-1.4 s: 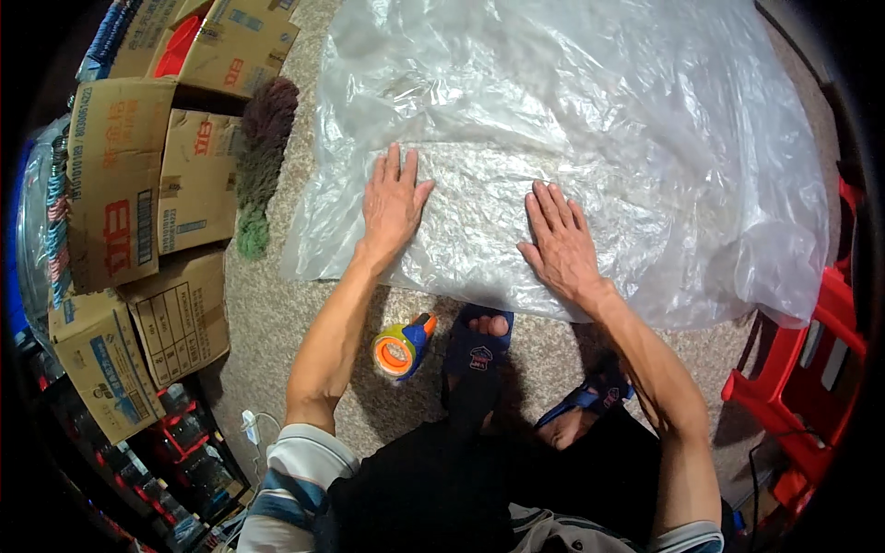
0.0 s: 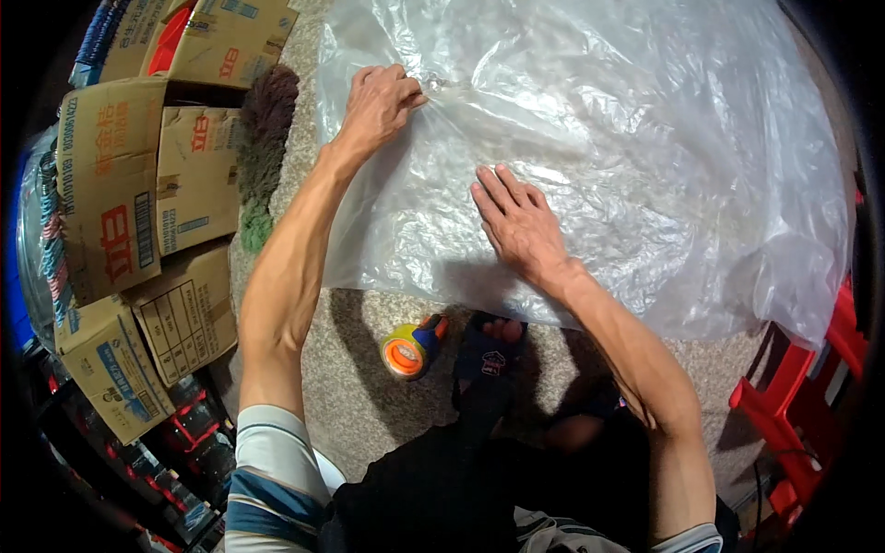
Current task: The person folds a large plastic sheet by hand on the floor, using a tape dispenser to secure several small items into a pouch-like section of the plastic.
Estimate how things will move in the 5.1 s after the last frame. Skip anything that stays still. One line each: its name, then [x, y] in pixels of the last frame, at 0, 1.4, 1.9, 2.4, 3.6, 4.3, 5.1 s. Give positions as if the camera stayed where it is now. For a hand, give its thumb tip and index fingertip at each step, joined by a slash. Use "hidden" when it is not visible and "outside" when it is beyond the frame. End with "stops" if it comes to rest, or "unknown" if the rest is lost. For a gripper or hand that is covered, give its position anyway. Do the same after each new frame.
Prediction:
blue and orange tape dispenser: [412, 348] [412, 348] [412, 348] [412, 348] [412, 348] [406, 348] [404, 366]
left hand: [419, 98]/[413, 98] [493, 112]/[486, 105] [490, 112]/[484, 106] [478, 167]/[485, 136] [497, 182]/[493, 137] [420, 347]/[416, 343] [417, 368]/[408, 356]
right hand: [495, 219]/[479, 185] [524, 198]/[515, 166] [525, 201]/[515, 179] [553, 166]/[541, 138] [532, 176]/[518, 145] [521, 181]/[512, 153] [489, 285]/[477, 271]

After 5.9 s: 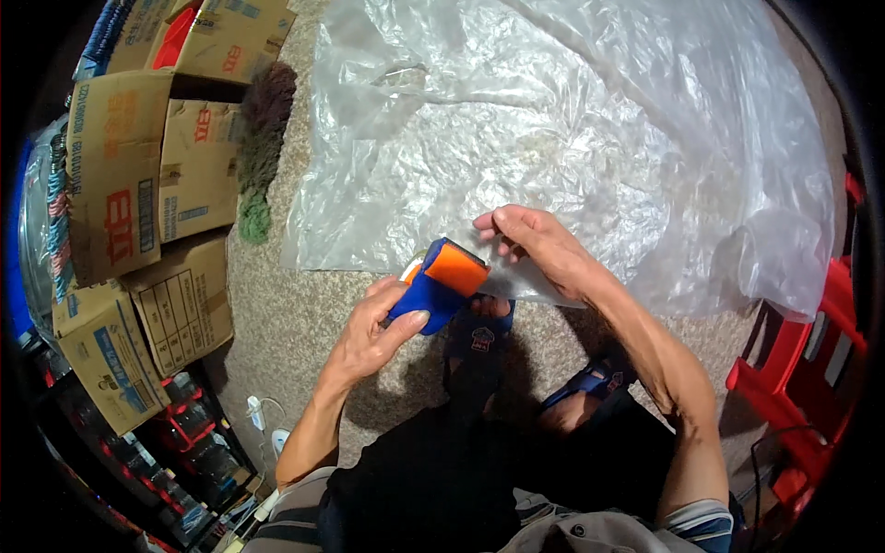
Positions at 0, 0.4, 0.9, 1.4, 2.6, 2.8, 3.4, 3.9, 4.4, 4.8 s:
blue and orange tape dispenser: [437, 286] [442, 290] [440, 302] [431, 296] [383, 363] stops
strip of clear tape: hidden hidden [481, 256] [483, 248] [568, 171] [574, 168] [556, 173] [527, 151] [496, 121] [494, 118]
left hand: [423, 316]/[418, 294] [433, 318]/[430, 308] [433, 328]/[425, 326] [427, 315]/[414, 319] [455, 204]/[463, 190] [453, 147]/[473, 121] [449, 152]/[481, 119] [452, 153]/[470, 132] [440, 154]/[456, 142] [485, 166]/[487, 129]
right hand: [499, 210]/[481, 223] [476, 239]/[473, 250] [478, 242]/[482, 244] [495, 233]/[499, 231] [571, 142]/[568, 149] [581, 137]/[579, 143] [561, 151]/[559, 158] [529, 134]/[529, 143] [501, 105]/[505, 112] [502, 107]/[506, 110]

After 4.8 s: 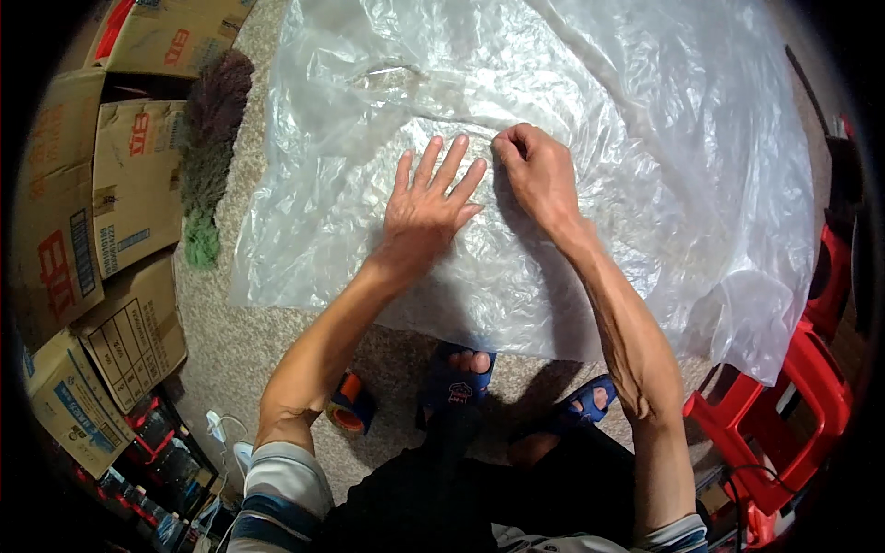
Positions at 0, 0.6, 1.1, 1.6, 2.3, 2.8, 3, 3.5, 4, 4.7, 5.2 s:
left hand: [471, 205]/[479, 165] [468, 209]/[478, 164] [495, 186]/[502, 144] [495, 198]/[498, 146] [454, 263]/[436, 203] [420, 228]/[423, 199] [451, 226]/[466, 202] [471, 257]/[479, 212] [402, 344]/[395, 312] [334, 416]/[324, 407] [351, 406]/[341, 395]
right hand: [502, 142]/[504, 142] [480, 195]/[484, 146] [520, 179]/[527, 129] [549, 286]/[552, 247] [537, 284]/[539, 241] [542, 282]/[543, 242] [542, 283]/[542, 244] [542, 287]/[539, 250] [537, 285]/[539, 251] [525, 273]/[529, 232] [472, 263]/[476, 219]

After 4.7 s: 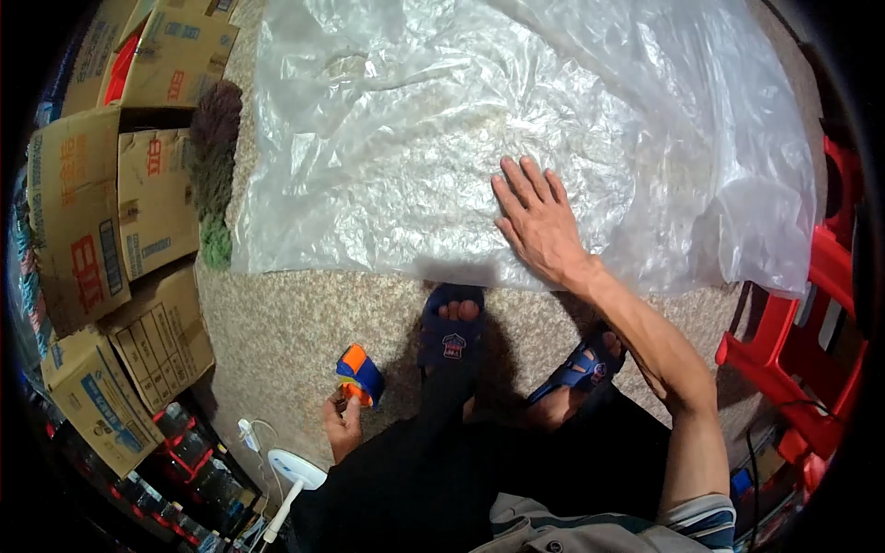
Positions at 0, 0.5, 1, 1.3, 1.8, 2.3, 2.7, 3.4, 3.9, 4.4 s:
blue and orange tape dispenser: [359, 376] [357, 376] [355, 373] [383, 349] [399, 341] [401, 339] [415, 333] [375, 329] [367, 332] [362, 349]
strip of clear tape: hidden hidden hidden hidden hidden hidden hidden [473, 252] [423, 296] [413, 379]
left hand: [349, 400]/[341, 394] [367, 391]/[358, 382] [369, 389]/[353, 380] [371, 376]/[367, 374] [382, 367]/[386, 353] [392, 363]/[394, 347] [403, 357]/[403, 346] [366, 343]/[364, 339] [360, 338]/[355, 351] [367, 349]/[353, 340]
right hand: [501, 220]/[495, 178] [446, 217]/[442, 175] [436, 214]/[430, 174] [428, 261]/[418, 229] [421, 281]/[421, 294] [423, 291]/[424, 296] [435, 289]/[436, 292] [507, 203]/[510, 210] [468, 310]/[467, 293] [454, 360]/[456, 336]

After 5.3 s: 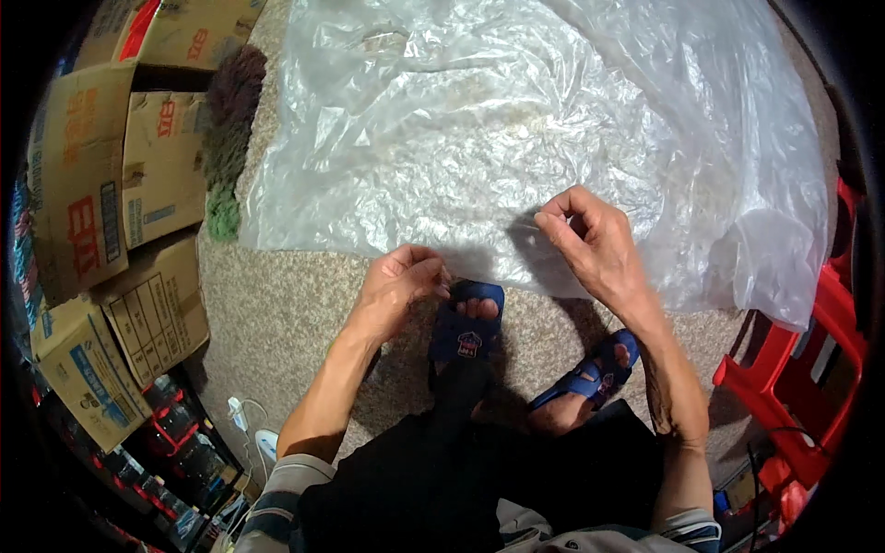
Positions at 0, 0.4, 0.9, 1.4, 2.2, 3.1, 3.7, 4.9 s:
strip of clear tape: [491, 253] [492, 199] [497, 166] [499, 163] [515, 170] hidden hidden hidden
left hand: [437, 261]/[444, 259] [431, 183]/[434, 183] [446, 141]/[444, 127] [452, 144]/[454, 124] [487, 220]/[499, 169] [493, 212]/[484, 156] [472, 203]/[447, 149] [465, 128]/[466, 104]
right hand: [544, 218]/[551, 224] [557, 199]/[553, 194] [556, 196]/[551, 184] [554, 198]/[546, 184] [558, 194]/[547, 185] [525, 231]/[544, 179] [528, 229]/[544, 177] [531, 235]/[546, 181]

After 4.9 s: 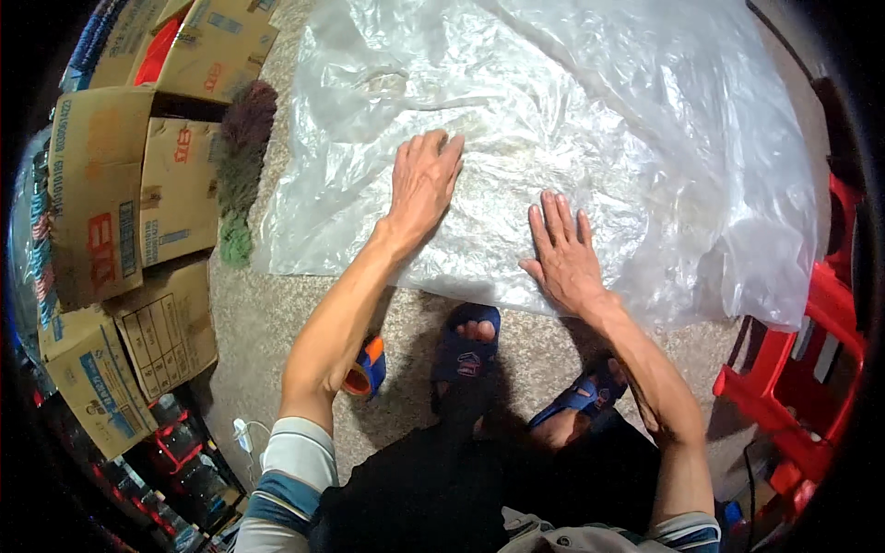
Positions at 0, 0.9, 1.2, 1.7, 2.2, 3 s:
large clear plastic sheet: [546, 145] [550, 163] [551, 164] [553, 168] [538, 169] [569, 158]
left hand: [459, 163]/[459, 141] [451, 139]/[461, 131] [456, 136]/[461, 132] [464, 137]/[467, 135] [469, 135]/[463, 133] [470, 232]/[475, 189]
right hand: [524, 262]/[536, 209] [525, 277]/[541, 226] [524, 263]/[538, 213] [483, 241]/[484, 202] [491, 210]/[478, 185] [547, 234]/[568, 193]

